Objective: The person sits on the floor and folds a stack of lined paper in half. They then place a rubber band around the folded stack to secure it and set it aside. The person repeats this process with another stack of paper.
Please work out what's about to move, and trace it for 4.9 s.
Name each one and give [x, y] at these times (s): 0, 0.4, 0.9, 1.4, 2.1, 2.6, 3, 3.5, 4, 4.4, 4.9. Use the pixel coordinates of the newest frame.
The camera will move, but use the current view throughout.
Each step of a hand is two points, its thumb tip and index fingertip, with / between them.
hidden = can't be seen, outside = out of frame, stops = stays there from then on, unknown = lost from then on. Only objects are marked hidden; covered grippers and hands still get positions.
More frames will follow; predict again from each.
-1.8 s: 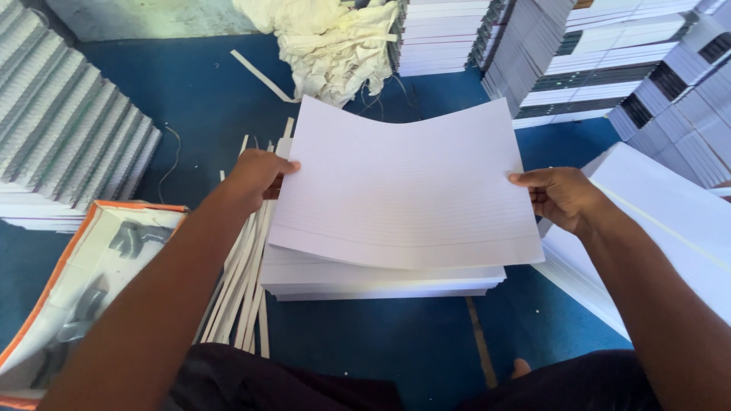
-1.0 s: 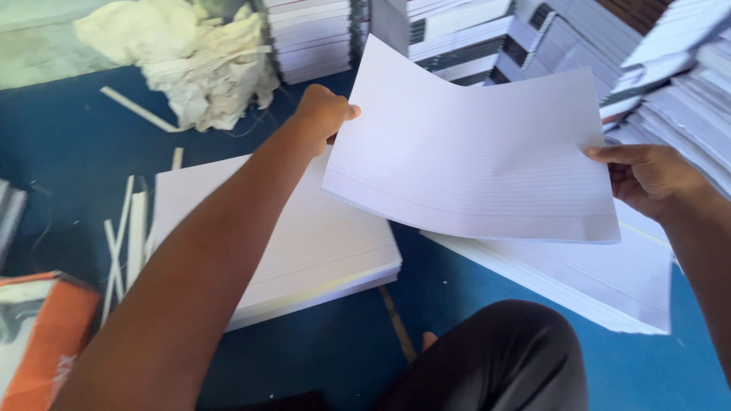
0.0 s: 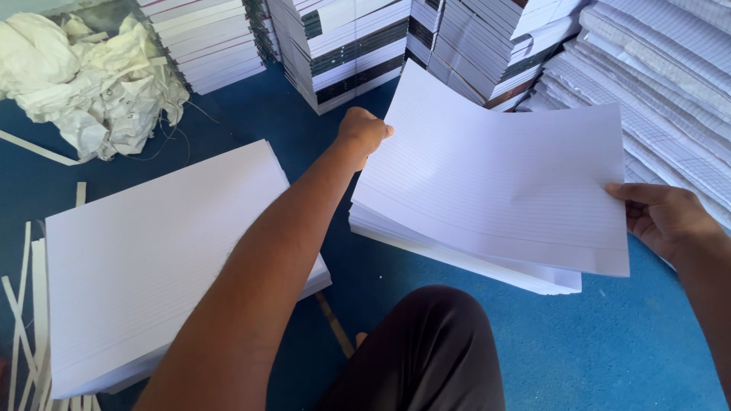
batch of white lined sheets: [493, 183] [487, 185] [485, 185] [482, 188] [485, 189] [480, 188] [480, 188] [479, 190] [480, 191] [476, 193] [473, 191]
left hand: [391, 126]/[382, 127] [387, 134]/[379, 135] [384, 144]/[376, 145] [383, 148]/[375, 148] [385, 148]/[378, 146] [384, 147]/[377, 148] [382, 148]/[378, 150] [383, 149]/[378, 149] [400, 143]/[385, 154] [407, 144]/[390, 159] [394, 141]/[377, 160]
right hand: [611, 184]/[613, 192] [601, 189]/[600, 198] [595, 205]/[594, 215] [588, 213]/[589, 222] [594, 212]/[595, 223] [588, 212]/[587, 222] [589, 214]/[588, 223] [587, 217]/[589, 226] [599, 189]/[588, 217] [586, 189]/[582, 211] [570, 206]/[574, 225]

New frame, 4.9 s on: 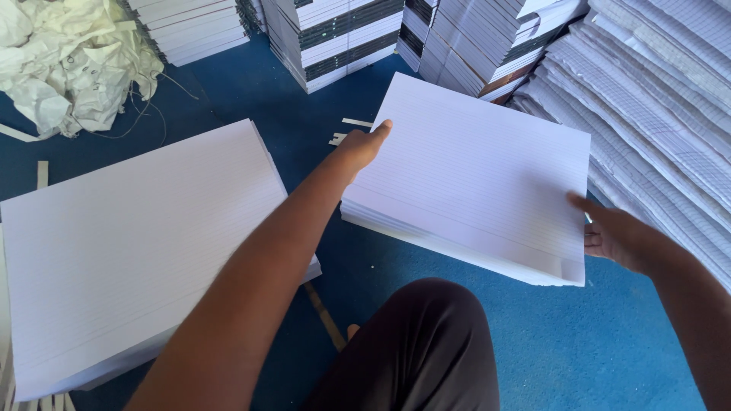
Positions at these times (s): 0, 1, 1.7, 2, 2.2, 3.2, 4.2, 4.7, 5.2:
left hand: [390, 124]/[372, 143] [375, 134]/[360, 154] [333, 108]/[321, 131] [282, 119]/[284, 129] [236, 145]/[244, 146] [105, 239]/[119, 229] outside/[11, 281] [43, 293]/[46, 287] [27, 294]/[14, 295]
right hand: [569, 196]/[570, 215] [540, 283]/[600, 222] [540, 233]/[596, 181] [486, 190]/[518, 152] [431, 165]/[452, 137] [253, 226]/[256, 203] [253, 238]/[254, 213] stops

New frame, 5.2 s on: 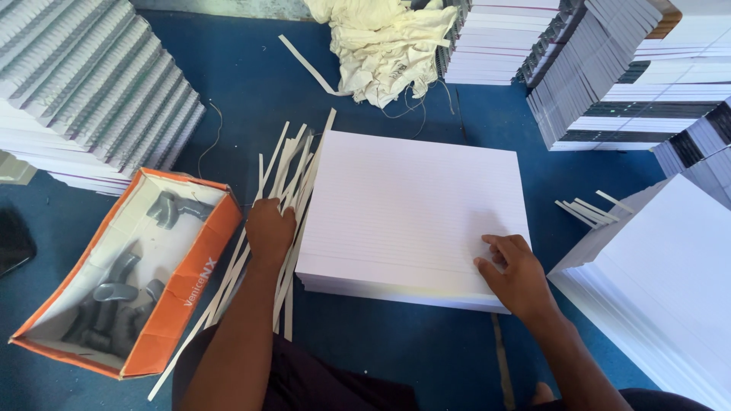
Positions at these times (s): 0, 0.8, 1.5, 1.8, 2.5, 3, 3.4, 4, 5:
long thin white paper strip: [270, 211] [267, 220] [534, 221] [614, 221] outside outside outside outside outside
left hand: [289, 209]/[278, 205] [317, 179]/[325, 171] [502, 215]/[516, 212] [547, 227]/[537, 212] [615, 215]/[615, 211] [636, 210]/[640, 221] [645, 218]/[648, 226] [645, 223]/[646, 228] [647, 226]/[633, 223]
right hand: [477, 261]/[484, 240] [479, 259]/[485, 239] [606, 228]/[586, 227] [688, 243]/[669, 235] outside outside outside outside outside

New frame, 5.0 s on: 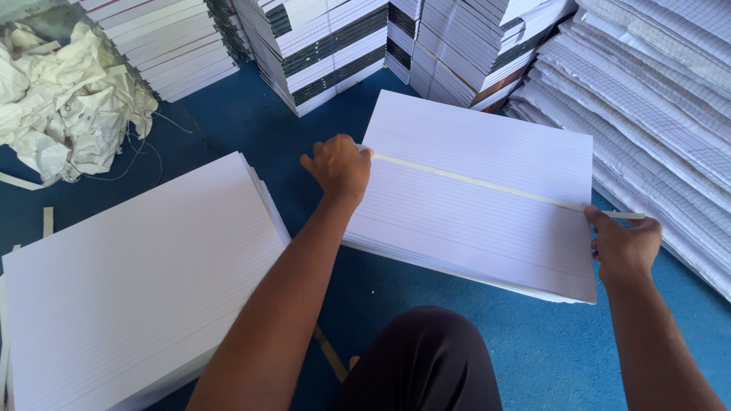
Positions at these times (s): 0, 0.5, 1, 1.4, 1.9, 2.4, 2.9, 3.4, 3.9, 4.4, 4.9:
left hand: [368, 155]/[358, 158] [369, 156]/[360, 159] [371, 154]/[362, 156] [371, 155]/[363, 158] [372, 152]/[358, 153] [346, 148]/[327, 147] [283, 187]/[283, 179] [288, 290]/[281, 269] [292, 308]/[286, 279] [289, 305]/[282, 276] [288, 299]/[276, 275]
right hand: [589, 214]/[623, 224] [585, 213]/[614, 221] [588, 211]/[600, 223] [590, 211]/[598, 222] [591, 209]/[604, 223] [595, 191]/[613, 207] [462, 166]/[470, 158] [309, 241]/[319, 244] [303, 252]/[322, 275] [300, 251]/[322, 273] [293, 243]/[299, 266]

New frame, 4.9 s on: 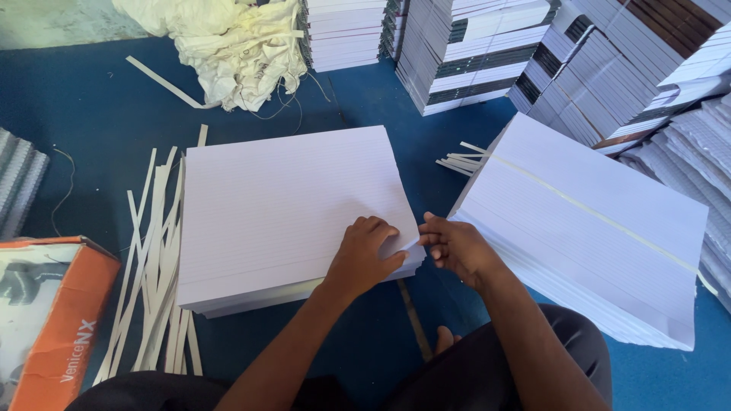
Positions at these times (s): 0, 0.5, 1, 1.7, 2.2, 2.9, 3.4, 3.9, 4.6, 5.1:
left hand: [404, 259]/[395, 236] [395, 248]/[394, 233] [392, 202]/[391, 185] [382, 192]/[385, 186] [371, 172]/[378, 179] [319, 162]/[347, 167] [296, 156]/[332, 160] [286, 156]/[330, 157] stops
right hand: [428, 212]/[418, 235] [406, 226]/[414, 263] [407, 234]/[416, 264] [407, 236]/[425, 260] [383, 234]/[403, 249] [372, 265]/[391, 266] [370, 270]/[386, 269] [378, 275]/[387, 271] [384, 277]/[389, 271] [383, 278]/[396, 273]

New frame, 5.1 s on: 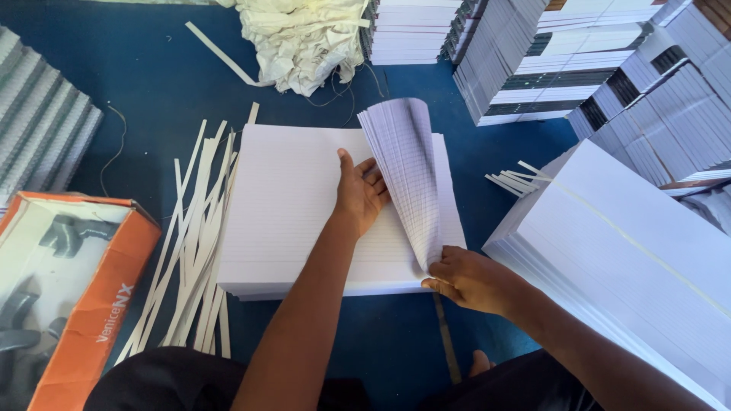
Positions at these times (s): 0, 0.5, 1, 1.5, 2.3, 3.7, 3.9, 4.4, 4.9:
left hand: [341, 151]/[380, 160] [380, 155]/[390, 155] [395, 170]/[387, 155] [394, 170]/[389, 155] [392, 171]/[391, 158] [404, 175]/[402, 163] [404, 174]/[403, 164] [401, 177]/[400, 187] [400, 175]/[395, 189]

